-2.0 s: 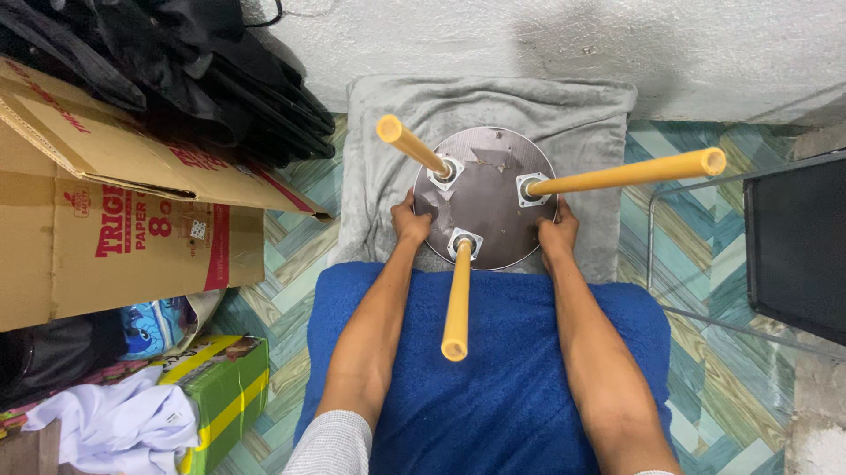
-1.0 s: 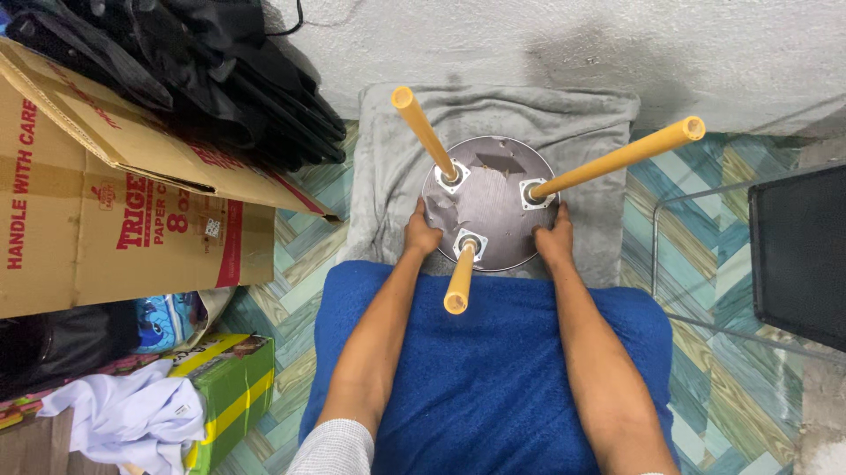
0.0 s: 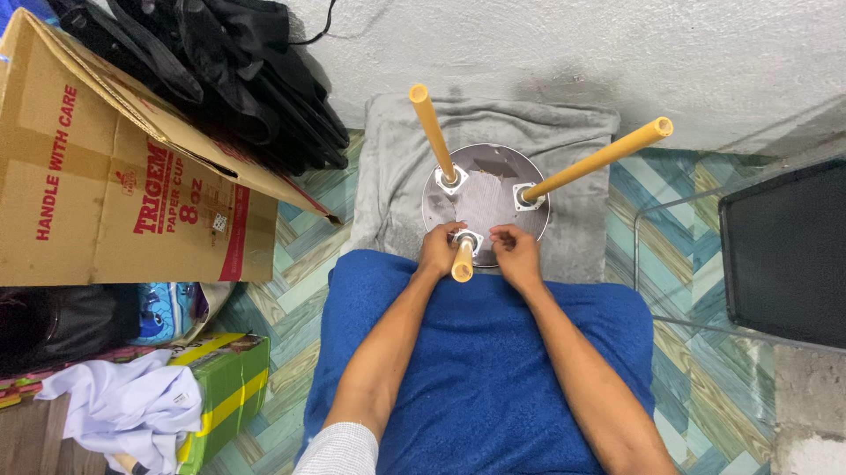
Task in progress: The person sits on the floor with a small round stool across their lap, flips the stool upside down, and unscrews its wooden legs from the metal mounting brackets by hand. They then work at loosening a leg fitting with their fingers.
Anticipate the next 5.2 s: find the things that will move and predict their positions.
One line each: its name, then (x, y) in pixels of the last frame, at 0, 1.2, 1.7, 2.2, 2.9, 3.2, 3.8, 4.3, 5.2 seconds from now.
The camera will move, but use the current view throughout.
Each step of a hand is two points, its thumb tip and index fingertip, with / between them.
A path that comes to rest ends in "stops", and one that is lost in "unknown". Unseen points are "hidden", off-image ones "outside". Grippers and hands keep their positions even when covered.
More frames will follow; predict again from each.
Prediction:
wooden stool leg: (464, 259) (483, 252) (500, 254) (508, 258) (512, 252) (513, 247) (512, 238) stops
left hand: (463, 236)/(471, 215) (473, 245)/(486, 225) (494, 246)/(494, 229) (497, 253)/(502, 232) (505, 255)/(509, 229) (509, 254)/(514, 226) (509, 244)/(514, 217) stops
right hand: (486, 226)/(480, 213) (472, 253)/(464, 234) (482, 259)/(478, 242) (493, 264)/(488, 240) (498, 257)/(514, 237) (501, 252)/(521, 233) (506, 243)/(518, 223) (509, 247)/(514, 218) (502, 246)/(511, 222)

